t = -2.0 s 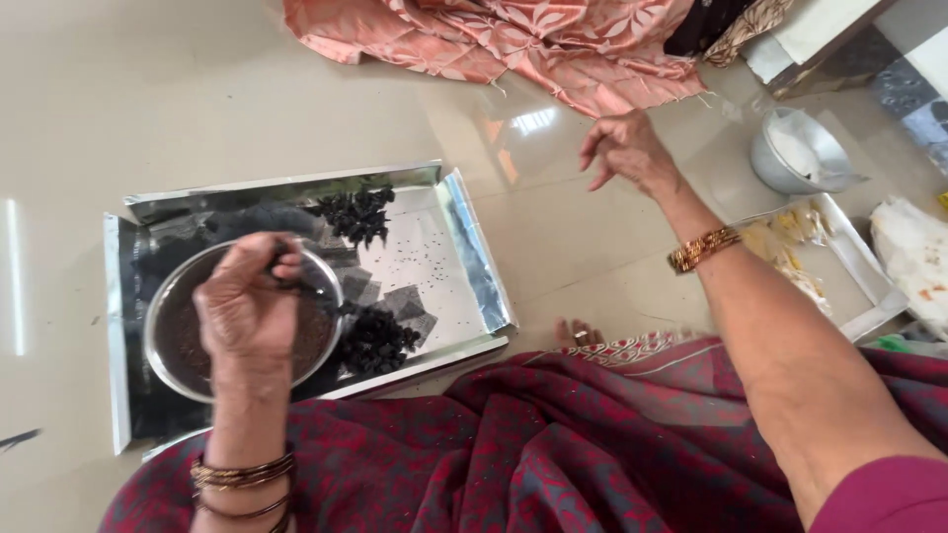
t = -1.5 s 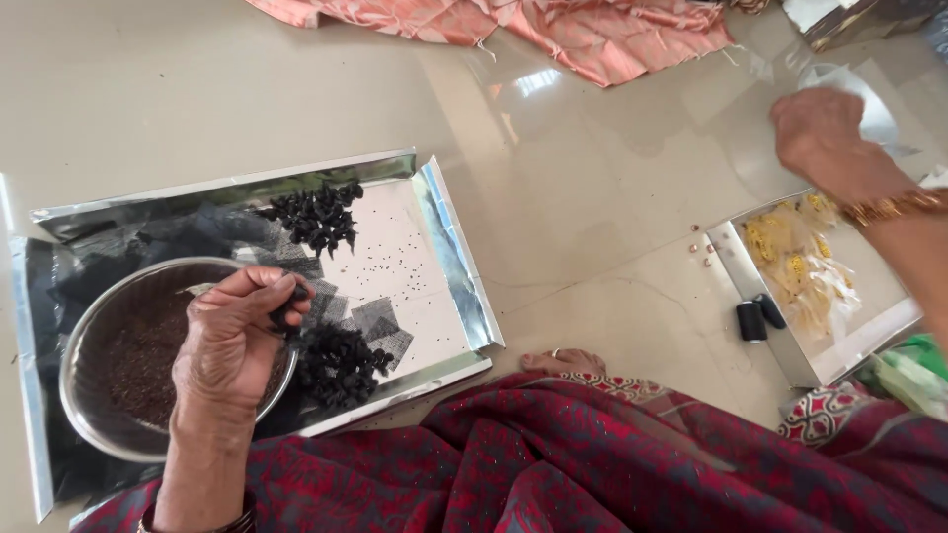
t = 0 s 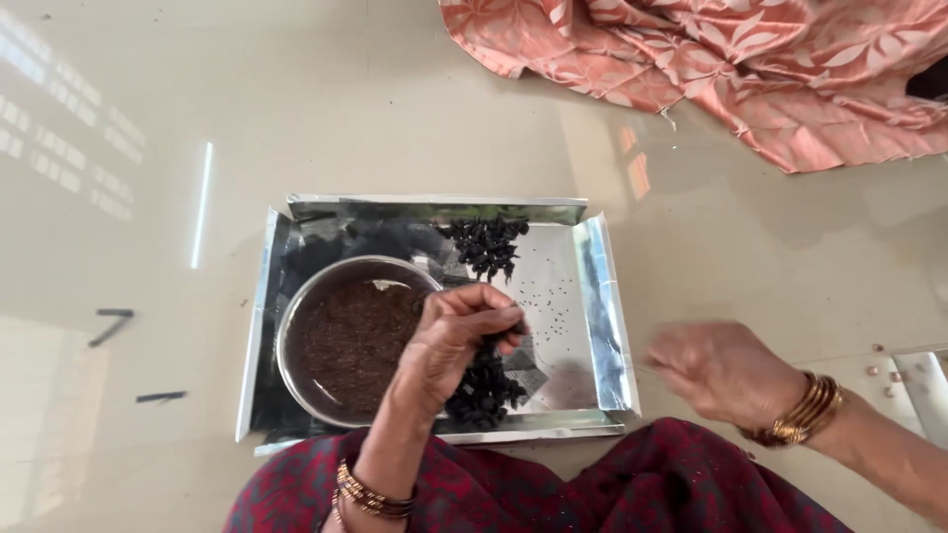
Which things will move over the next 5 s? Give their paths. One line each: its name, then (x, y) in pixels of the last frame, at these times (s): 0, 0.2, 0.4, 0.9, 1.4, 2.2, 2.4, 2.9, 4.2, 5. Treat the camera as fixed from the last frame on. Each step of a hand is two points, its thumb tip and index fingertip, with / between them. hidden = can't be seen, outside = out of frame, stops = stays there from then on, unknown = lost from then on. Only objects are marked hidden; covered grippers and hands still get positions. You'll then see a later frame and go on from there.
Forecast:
garland of small black cloth bundles: (507, 329) (508, 334) (513, 335) (532, 348) (515, 338) (501, 342) (503, 338) (503, 334) (498, 320) (500, 333)
small black cloth bundle: hidden hidden hidden hidden hidden (538, 274) (553, 265) (546, 318) (537, 314) (535, 319)
thin black thread: hidden (777, 397) (785, 403) (763, 430) (784, 432) (776, 419) (794, 431) (794, 428) stops
left hand: (512, 312)/(508, 315) (515, 315)/(512, 320) (519, 316)/(518, 322) (540, 328)/(539, 332) (520, 307)/(534, 330) (519, 315)/(525, 320) (524, 311)/(522, 317) (533, 325)/(532, 319) (532, 319)/(529, 316) (531, 313)/(526, 322)
right hand: (671, 389)/(654, 370) (544, 382)/(527, 346) (581, 326)/(565, 342) (570, 304)/(558, 316) (594, 284)/(580, 258) (543, 280)/(544, 268) (553, 273)/(554, 264) (563, 317)/(553, 318) (546, 328)/(544, 319) (553, 333)/(550, 311)

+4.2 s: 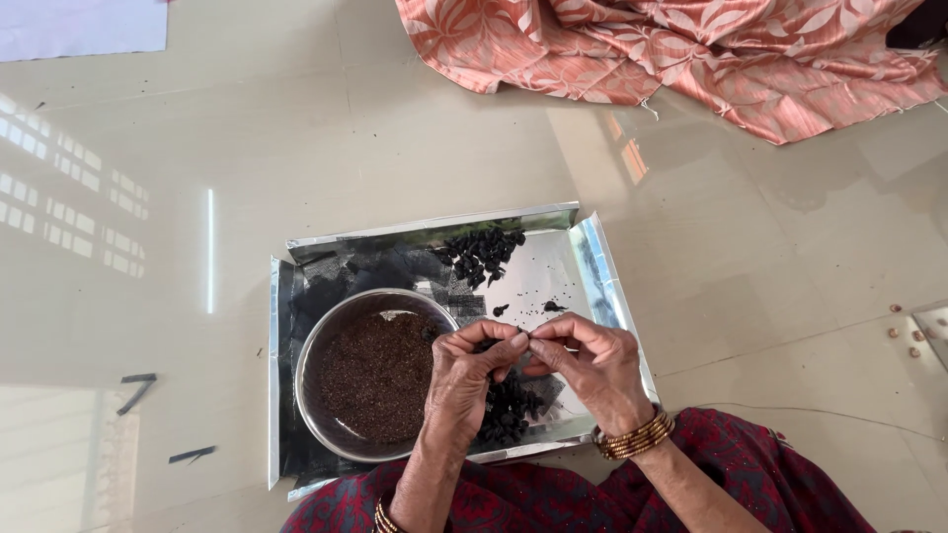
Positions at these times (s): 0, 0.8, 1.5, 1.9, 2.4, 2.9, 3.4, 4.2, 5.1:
garland of small black cloth bundles: (489, 346) (491, 360) (494, 352) (491, 349) (486, 348) (477, 358) (504, 365) (499, 361) (494, 364)
small black cloth bundle: (526, 335) (523, 341) (535, 345) (528, 349) (517, 349) (505, 341) (531, 362) (521, 370) (523, 369)
left hand: (521, 341)/(519, 337) (519, 336)/(516, 345) (532, 346)/(529, 350) (523, 340)/(520, 348) (516, 339)/(515, 347) (490, 325)/(492, 328) (518, 347)/(519, 348) (523, 356)/(523, 361) (516, 361)/(506, 343)
right hand: (537, 348)/(534, 338) (543, 353)/(535, 333) (547, 352)/(542, 370) (550, 333)/(543, 347) (567, 339)/(560, 355) (581, 320)/(564, 331) (554, 416)/(552, 419) (587, 295)/(583, 308) (568, 362)/(511, 337)

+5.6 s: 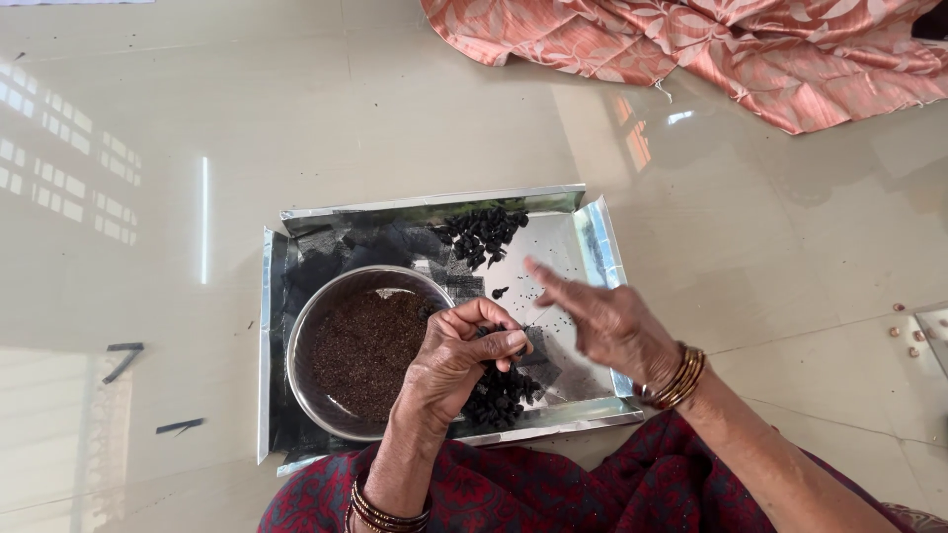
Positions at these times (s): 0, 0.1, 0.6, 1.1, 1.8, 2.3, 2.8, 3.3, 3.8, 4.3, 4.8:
small black cloth bundle: (527, 345) (529, 344) (524, 333) (519, 323) (513, 330) (522, 326) (537, 342) (515, 329) (526, 334) (534, 348) (535, 352)
thin black thread: hidden hidden hidden hidden (820, 419) (774, 423) (774, 420) (782, 415) (790, 422) (769, 418) (736, 386)
left hand: (516, 335)/(512, 328) (516, 334)/(509, 330) (531, 348)/(534, 338) (505, 313)/(510, 316) (506, 318)/(506, 321) (510, 317)/(514, 317) (531, 331)/(530, 330) (515, 323)/(514, 320) (514, 320)/(518, 320) (525, 342)/(523, 331) (523, 352)/(520, 331)
right hand: (570, 327)/(524, 279) (582, 318)/(534, 283) (573, 344)/(518, 316) (560, 339)/(545, 305) (612, 303)/(572, 262) (588, 273)/(561, 284) (557, 304)/(544, 319) (577, 297)/(556, 310) (640, 277)/(618, 283) (557, 329)/(526, 314) (580, 334)/(517, 314)

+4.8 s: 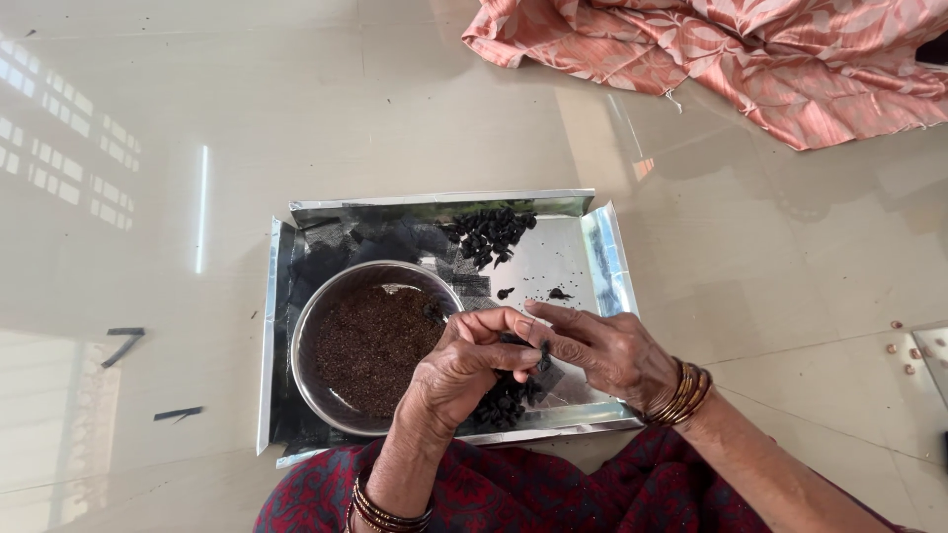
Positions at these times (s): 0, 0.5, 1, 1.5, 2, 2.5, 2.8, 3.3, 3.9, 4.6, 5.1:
garland of small black cloth bundles: (521, 346) (514, 329) (512, 343) (517, 340) (541, 347) (552, 350) (523, 353) (516, 350) (521, 371) (503, 338) (499, 333)
small black cloth bundle: (544, 355) (531, 320) (531, 353) (541, 346) (567, 324) (581, 320) hidden hidden hidden hidden hidden
small black cloth bundle: (558, 293) (558, 293) (558, 293) (558, 293) (558, 293) (558, 293) (558, 293) (558, 293) (558, 293) (545, 288) (533, 315)
thin black thread: (744, 397) (715, 368) (688, 343) (792, 415) (747, 415) (742, 415) (756, 419) (770, 411) (699, 390) (725, 397) (723, 404)
left hand: (531, 354)/(529, 334) (514, 324)/(520, 314) (515, 337)/(516, 333) (528, 338)/(527, 329) (508, 315)/(541, 319) (504, 311)/(543, 321) (536, 331)/(543, 335) (534, 336)/(534, 336) (533, 347)/(529, 349) (529, 333)/(526, 325) (524, 327)/(528, 317)
right hand: (587, 340)/(527, 317) (572, 355)/(533, 329) (711, 280)/(721, 280) (581, 356)/(560, 308) (606, 310)/(594, 330) (625, 300)/(613, 312) (588, 316)/(578, 331) (587, 301)/(577, 319) (708, 269)/(707, 261) (562, 293)/(557, 282) (550, 327)/(548, 317)

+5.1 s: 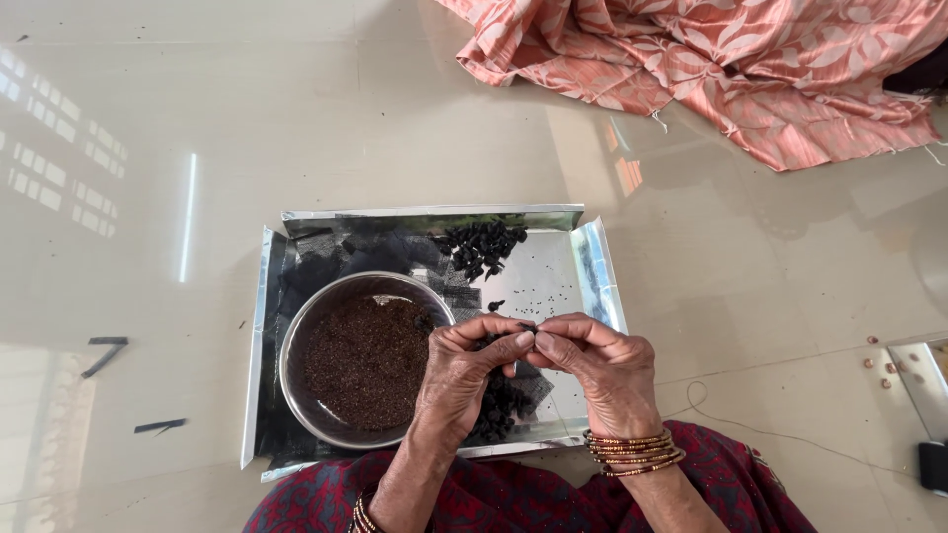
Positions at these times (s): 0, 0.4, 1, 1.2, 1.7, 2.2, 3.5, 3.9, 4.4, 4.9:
garland of small black cloth bundles: (496, 346) (490, 346) (488, 341) (481, 340) (488, 346) (485, 346) (470, 360) (439, 336) (466, 336) (470, 337)
small black cloth bundle: (530, 329) (525, 336) (524, 333) (519, 332) (528, 331) (520, 348) (495, 361) (469, 328) (493, 332) (500, 341)
thin black thread: (718, 419) (716, 420) (714, 416) (709, 413) (715, 419) (739, 424) (724, 422) (732, 430) (743, 440) (753, 450)
left hand: (522, 341)/(525, 331) (519, 339)/(520, 336) (516, 331)/(512, 335) (511, 330)/(508, 333) (523, 338)/(522, 341) (516, 342)/(509, 349) (497, 360)/(489, 359) (463, 331)/(458, 331) (485, 327)/(484, 333) (499, 331)/(494, 339)
right hand: (547, 341)/(545, 330) (530, 354)/(530, 335) (529, 343)/(529, 325) (524, 340)/(528, 325) (545, 339)/(529, 351) (541, 365)/(531, 368) (510, 366)/(476, 320) (556, 342)/(546, 355) (548, 314)/(533, 315) (575, 309)/(560, 316)

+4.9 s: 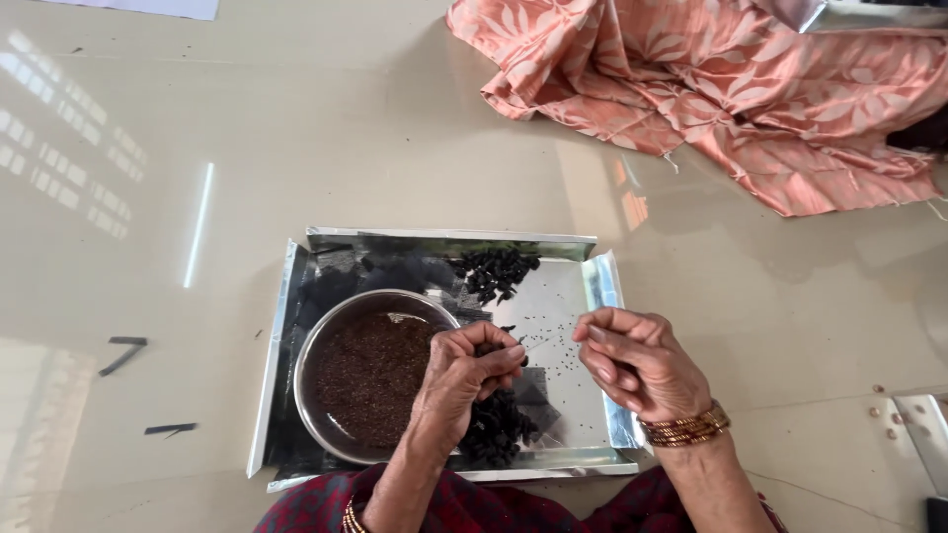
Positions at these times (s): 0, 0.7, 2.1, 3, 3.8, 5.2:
garland of small black cloth bundles: (495, 354) (536, 388) (503, 369) (525, 372) stops
small black cloth bundle: (523, 360) (563, 399) hidden (538, 375) (546, 355) (542, 373)
thin black thread: (770, 480) (770, 454) hidden hidden hidden hidden
left hand: (523, 349)/(517, 357) (560, 392)/(556, 391) (529, 367)/(529, 364) (524, 356)/(528, 361) (515, 345)/(536, 355) (526, 366)/(528, 360)
right hand: (598, 333)/(582, 339) (563, 329)/(553, 335) (585, 383)/(536, 362) (719, 324)/(725, 313) (582, 361)/(566, 370) (578, 376)/(535, 333)

